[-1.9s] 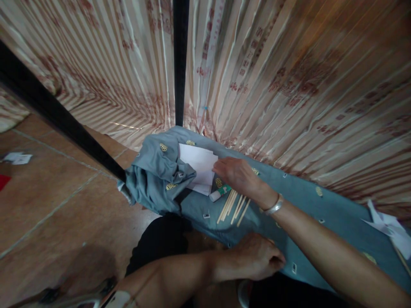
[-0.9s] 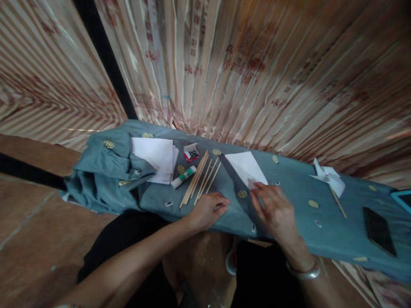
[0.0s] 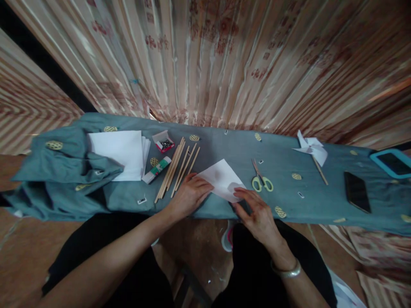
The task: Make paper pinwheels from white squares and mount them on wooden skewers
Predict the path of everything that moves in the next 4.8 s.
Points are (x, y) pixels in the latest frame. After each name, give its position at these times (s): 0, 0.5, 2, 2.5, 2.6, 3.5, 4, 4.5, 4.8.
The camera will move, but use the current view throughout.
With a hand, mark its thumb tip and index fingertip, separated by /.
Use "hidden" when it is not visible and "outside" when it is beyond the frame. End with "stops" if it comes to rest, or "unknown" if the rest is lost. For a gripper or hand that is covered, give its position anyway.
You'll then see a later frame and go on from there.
white paper square: (222, 180) (223, 178) (221, 174) stops
left hand: (210, 192)/(214, 190) (203, 186)/(208, 182) (218, 207)/(220, 186) (219, 212)/(221, 188) (219, 212)/(221, 189) (219, 212)/(222, 189) (220, 213)/(221, 187) (222, 207)/(223, 184) (227, 195)/(226, 176)
right hand: (235, 203)/(232, 196) (241, 196)/(236, 193) (234, 174)/(232, 173) stops

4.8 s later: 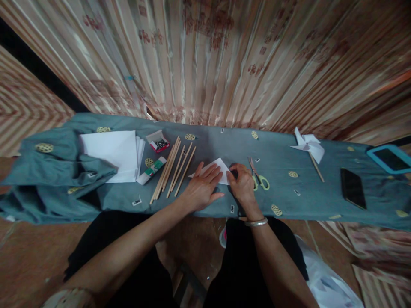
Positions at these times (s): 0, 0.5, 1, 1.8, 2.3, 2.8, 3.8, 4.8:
left hand: (224, 195)/(223, 175) (224, 191)/(221, 174) (222, 193)/(221, 174) (223, 195)/(220, 173) (222, 195)/(220, 174) (221, 202)/(221, 188) (193, 194)/(194, 183) (203, 197)/(202, 183)
right hand: (230, 171)/(229, 171) (231, 171)/(229, 171) (226, 176)/(232, 167) (243, 186)/(251, 173) (230, 194)/(220, 183) stops

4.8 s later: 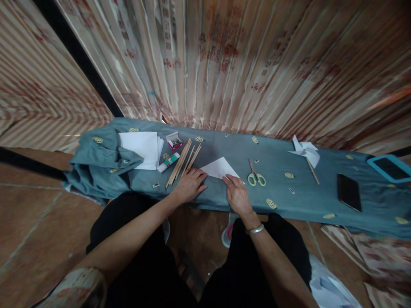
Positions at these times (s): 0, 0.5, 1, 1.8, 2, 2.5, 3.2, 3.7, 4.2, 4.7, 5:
white paper square: (220, 169) (219, 169) (221, 170) (222, 171) (231, 163) (218, 166) (217, 170) (219, 180) stops
left hand: (207, 186)/(207, 175) (201, 184)/(201, 174) (201, 184)/(201, 174) (199, 181)/(201, 172) (204, 178)/(207, 162) (216, 177)/(226, 172) (208, 177)/(211, 182) (205, 187)/(207, 187) (206, 187)/(205, 188) (204, 182)/(200, 183) (217, 199)/(226, 190)
right hand: (229, 186)/(222, 177) (231, 186)/(225, 176) (247, 191)/(242, 185) (235, 176)/(237, 171) (246, 171)/(247, 166) (223, 185)/(219, 178) (230, 181)/(223, 176) (234, 192)/(229, 192) (234, 189)/(230, 190) (234, 187)/(235, 193) (233, 187)/(234, 193)

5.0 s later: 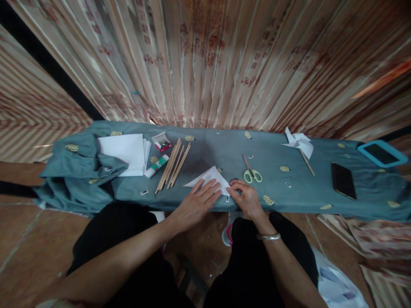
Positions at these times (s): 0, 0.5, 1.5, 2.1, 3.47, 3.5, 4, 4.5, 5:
left hand: (211, 202)/(220, 192) (215, 207)/(217, 186) (216, 205)/(216, 184) (216, 205)/(217, 184) (214, 205)/(217, 184) (214, 205)/(217, 184) (201, 205)/(206, 184) (187, 208)/(188, 189) (186, 202)/(188, 189)
right hand: (228, 188)/(229, 194) (229, 187)/(230, 193) (229, 187)/(231, 193) (229, 187)/(231, 193) (242, 195)/(240, 183) (240, 196)/(236, 183) (223, 204)/(213, 194) (226, 198)/(220, 188) (225, 190)/(227, 178)

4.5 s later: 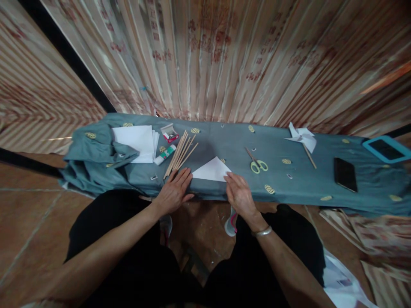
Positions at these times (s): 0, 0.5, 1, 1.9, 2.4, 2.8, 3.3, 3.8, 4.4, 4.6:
white paper square: (213, 170) (216, 173) (213, 155) (201, 147) (192, 136) (192, 138) (195, 139) stops
green-handled scissors: (256, 163) (256, 163) (256, 163) (254, 161) (227, 162) (220, 170) stops
left hand: (192, 193)/(193, 176) (191, 188)/(193, 176) (212, 177)/(211, 170) (214, 156)/(209, 156) (206, 146)/(200, 145) (205, 149)/(201, 145) (207, 150)/(205, 147) stops
right hand: (228, 185)/(223, 176) (227, 178)/(230, 168) (228, 165)/(230, 158) (255, 168)/(256, 164) (227, 167)/(223, 164) (219, 173)/(211, 169) (220, 173)/(212, 170) (218, 174)/(212, 170) stops

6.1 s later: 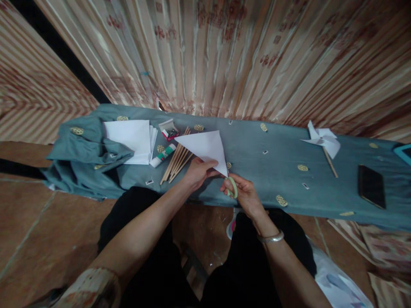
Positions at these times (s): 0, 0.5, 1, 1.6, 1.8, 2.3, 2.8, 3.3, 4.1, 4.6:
white paper square: (207, 148) (208, 149) (208, 150) (222, 158) (225, 166) (224, 164) (219, 169) (220, 167) (216, 163) (216, 178)
green-handled scissors: (230, 181) (230, 182) (231, 181) (268, 171) (271, 173) (273, 173) (275, 179) stops
left hand: (220, 164)/(218, 158) (221, 165)/(219, 161) (220, 165)/(219, 161) (220, 174)/(218, 163) (215, 177)/(216, 162) (214, 179)/(220, 171) (213, 188)/(217, 176) (202, 199)/(208, 186) (208, 168)/(199, 147) (196, 188)/(215, 183)
right hand: (223, 181)/(219, 180) (222, 182)/(220, 183) (223, 179)/(220, 180) (265, 177)/(271, 172) (268, 177)/(279, 174) (269, 175)/(267, 172) (218, 151)/(216, 142) (233, 150)/(231, 143) (222, 189)/(215, 166) (222, 195)/(211, 186)

